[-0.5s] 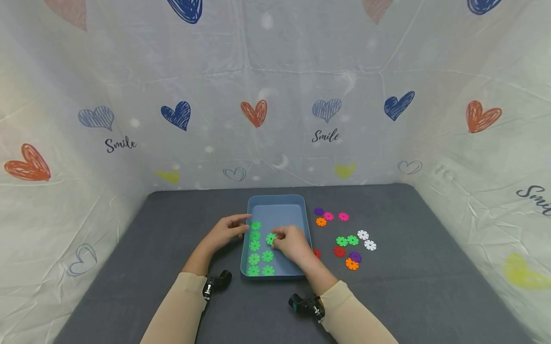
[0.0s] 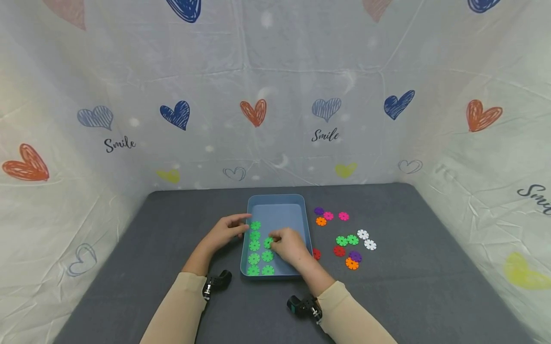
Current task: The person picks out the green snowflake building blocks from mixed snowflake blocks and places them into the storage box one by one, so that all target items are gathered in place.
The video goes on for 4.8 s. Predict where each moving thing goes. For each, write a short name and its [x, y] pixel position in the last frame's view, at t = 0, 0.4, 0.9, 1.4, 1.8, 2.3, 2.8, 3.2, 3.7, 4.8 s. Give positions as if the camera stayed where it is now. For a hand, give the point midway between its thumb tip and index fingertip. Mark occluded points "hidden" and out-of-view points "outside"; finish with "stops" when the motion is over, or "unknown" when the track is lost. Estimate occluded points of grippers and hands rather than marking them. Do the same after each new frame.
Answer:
green snowflake block: [342, 241] [342, 241] [342, 241] [340, 240] [338, 235] [313, 212] [280, 220] [268, 231] stops
right hand: [267, 241] [269, 233] [312, 216] [337, 241] [336, 235] [312, 210] [278, 219] [266, 230] [266, 232] [356, 244]

